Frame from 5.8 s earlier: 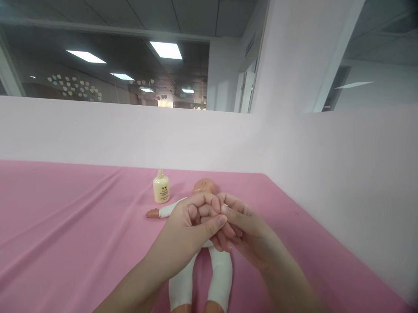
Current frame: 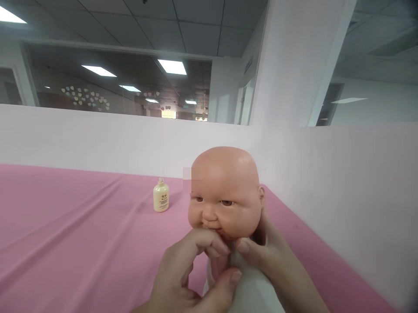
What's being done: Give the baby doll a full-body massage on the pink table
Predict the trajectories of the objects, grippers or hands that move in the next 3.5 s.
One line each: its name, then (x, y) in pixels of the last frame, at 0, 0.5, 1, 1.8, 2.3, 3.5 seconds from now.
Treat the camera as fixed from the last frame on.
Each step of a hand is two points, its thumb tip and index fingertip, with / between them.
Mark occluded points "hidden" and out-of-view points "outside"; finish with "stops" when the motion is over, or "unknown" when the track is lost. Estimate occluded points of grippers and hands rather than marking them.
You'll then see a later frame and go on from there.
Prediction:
left hand: (232, 264)/(224, 262) (227, 246)/(219, 256) (224, 244)/(213, 257) (217, 245)/(216, 255) (224, 247)/(220, 254) (215, 249)/(222, 257)
right hand: (232, 236)/(234, 183) (221, 236)/(229, 186) (220, 235)/(231, 185) (221, 237)/(229, 186) (221, 236)/(230, 185) (226, 242)/(205, 194)

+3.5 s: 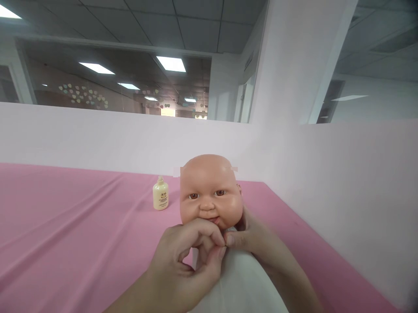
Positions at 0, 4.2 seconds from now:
left hand: (213, 246)/(220, 254) (206, 240)/(215, 244)

